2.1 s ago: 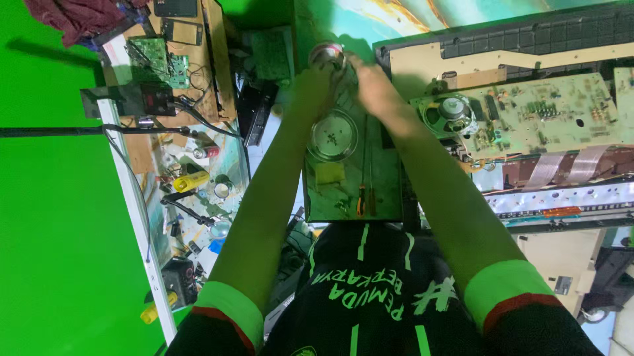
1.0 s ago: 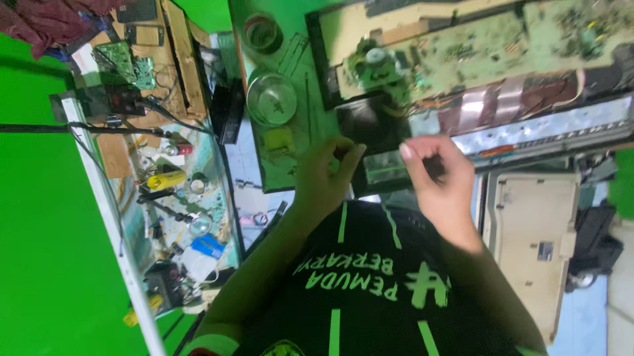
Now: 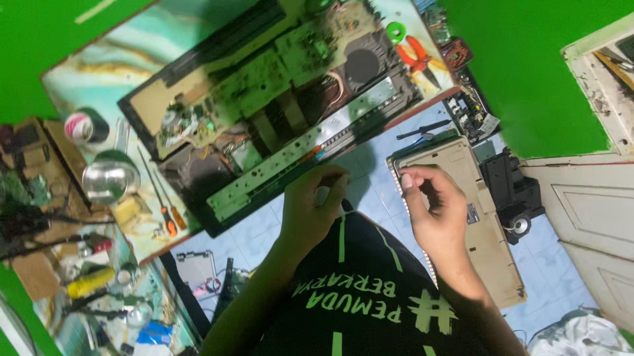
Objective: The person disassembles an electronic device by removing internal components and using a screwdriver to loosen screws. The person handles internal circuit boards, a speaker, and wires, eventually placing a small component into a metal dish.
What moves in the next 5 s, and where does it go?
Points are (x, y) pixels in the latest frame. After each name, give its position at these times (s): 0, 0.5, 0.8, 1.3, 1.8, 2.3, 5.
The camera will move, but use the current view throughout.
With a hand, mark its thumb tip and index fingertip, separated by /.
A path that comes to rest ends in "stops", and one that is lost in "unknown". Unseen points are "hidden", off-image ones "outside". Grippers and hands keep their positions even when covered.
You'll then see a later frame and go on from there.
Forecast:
small metal-framed speaker: hidden outside outside outside (323, 13) (322, 3) hidden
left hand: (343, 182)/(343, 174) (333, 136)/(334, 130) (321, 118)/(321, 114) (325, 93)/(324, 89) (313, 41)/(303, 44) (322, 41)/(304, 36) (320, 101)/(321, 106)
right hand: (405, 179)/(405, 172) (404, 134)/(403, 131) (397, 109)/(395, 107) (385, 54)/(381, 54) (335, 8)/outside (337, 6)/outside outside

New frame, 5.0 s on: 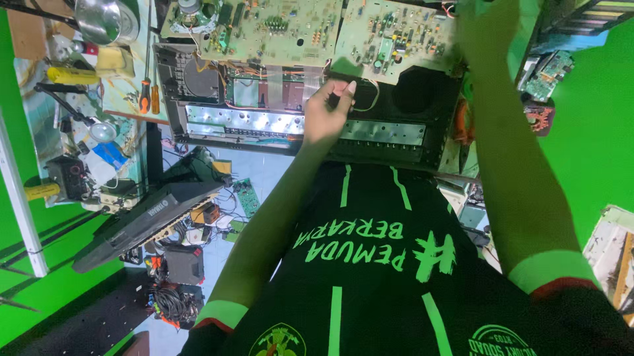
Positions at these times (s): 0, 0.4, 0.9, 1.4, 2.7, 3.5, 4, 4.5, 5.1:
left hand: (353, 86)/(351, 90) (358, 99)/(360, 98) (346, 119)/(348, 114) (303, 159)/(305, 150) (280, 194)/(285, 191) (271, 154)/(277, 149) (287, 139)/(292, 134) (294, 128)/(299, 129) (299, 124)/(299, 122)
right hand: outside (414, 85)/(416, 91) (396, 113)/(398, 108) (366, 172)/(372, 159) (339, 223)/(343, 210) (363, 156)/(363, 147) (393, 126)/(392, 119) (398, 117)/(395, 111) (409, 110)/(408, 103)

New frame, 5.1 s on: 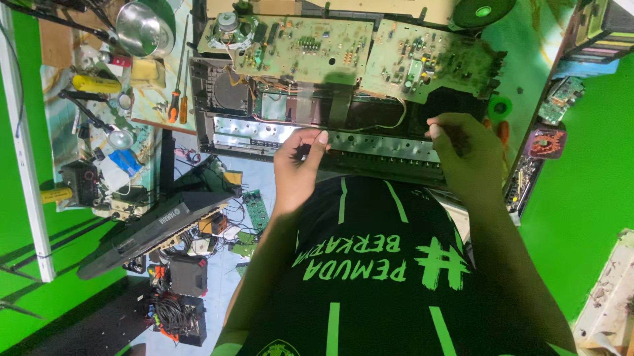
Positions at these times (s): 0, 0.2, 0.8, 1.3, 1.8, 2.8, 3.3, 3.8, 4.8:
keyboard top panel with circuit boards: (349, 36) (349, 36) (349, 36) (349, 36) (349, 36) (349, 36) (349, 36) (344, 50) (346, 36)
left hand: (324, 138)/(323, 137) (337, 134)/(336, 131) (334, 132)/(335, 129) (304, 137)/(306, 133) (301, 140)/(306, 139) (240, 101)/(240, 91) (246, 40)/(226, 19) (269, 41)/(255, 23) (263, 60)/(243, 32)
right hand: (434, 129)/(433, 121) (444, 132)/(443, 126) (448, 142)/(445, 136) (423, 124)/(421, 121) (414, 127)/(412, 124) (391, 112)/(389, 107) (372, 105)/(376, 105) (362, 96)/(356, 95) (364, 104)/(360, 109)

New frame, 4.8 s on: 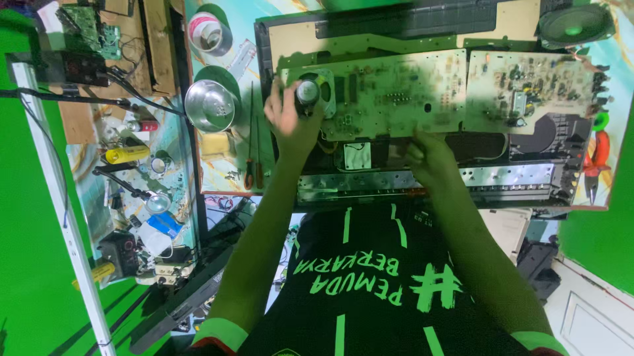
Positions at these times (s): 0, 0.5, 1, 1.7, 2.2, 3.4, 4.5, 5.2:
small metal-framed speaker: (311, 93) (308, 104) (305, 101) (309, 103) (304, 108) (306, 118) (309, 151) (303, 157)
keyboard top panel with circuit boards: (436, 77) (433, 71) (431, 72) (430, 78) (426, 83) (432, 93) (427, 109) (426, 116)
left hand: (318, 105)/(298, 83) (324, 115)/(266, 86) (316, 99)/(265, 78) (323, 102)/(267, 76) (323, 106)/(261, 76) (317, 123)/(261, 88) (316, 151)/(286, 128) (294, 139)/(287, 129)
right hand: (419, 128)/(416, 133) (420, 124)/(417, 128) (415, 118)/(414, 122) (376, 67)/(379, 33) (386, 77)/(385, 49) (402, 92)/(401, 79) (396, 125)/(392, 122) (394, 123)/(391, 116)

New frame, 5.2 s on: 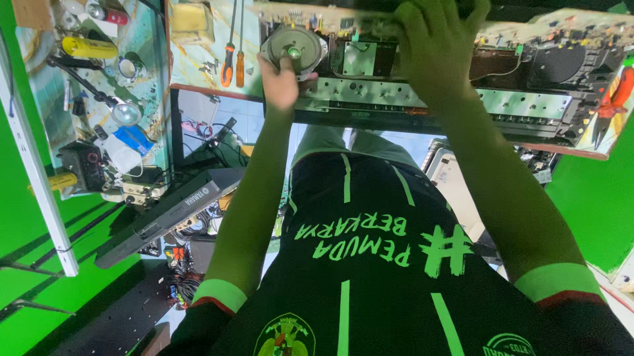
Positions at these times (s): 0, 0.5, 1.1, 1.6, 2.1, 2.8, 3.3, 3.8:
small metal-framed speaker: (293, 51) (300, 46) (307, 52) (307, 54) (302, 46) (315, 52) (316, 61) (319, 50)
keyboard top panel with circuit boards: (446, 14) (407, 16) (368, 17) stops
left hand: (287, 46)/(280, 34) (295, 42)/(270, 30) (293, 49)/(282, 32) (294, 54)/(285, 32) (289, 52)/(280, 43) (303, 84)/(305, 60) (299, 80)/(289, 63) (320, 74)/(308, 31)

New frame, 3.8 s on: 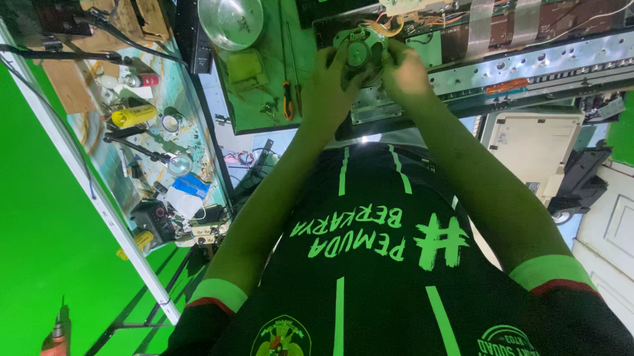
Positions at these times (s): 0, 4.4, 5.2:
left hand: (367, 75)/(346, 36) (357, 82)/(351, 57) (350, 84)/(332, 60)

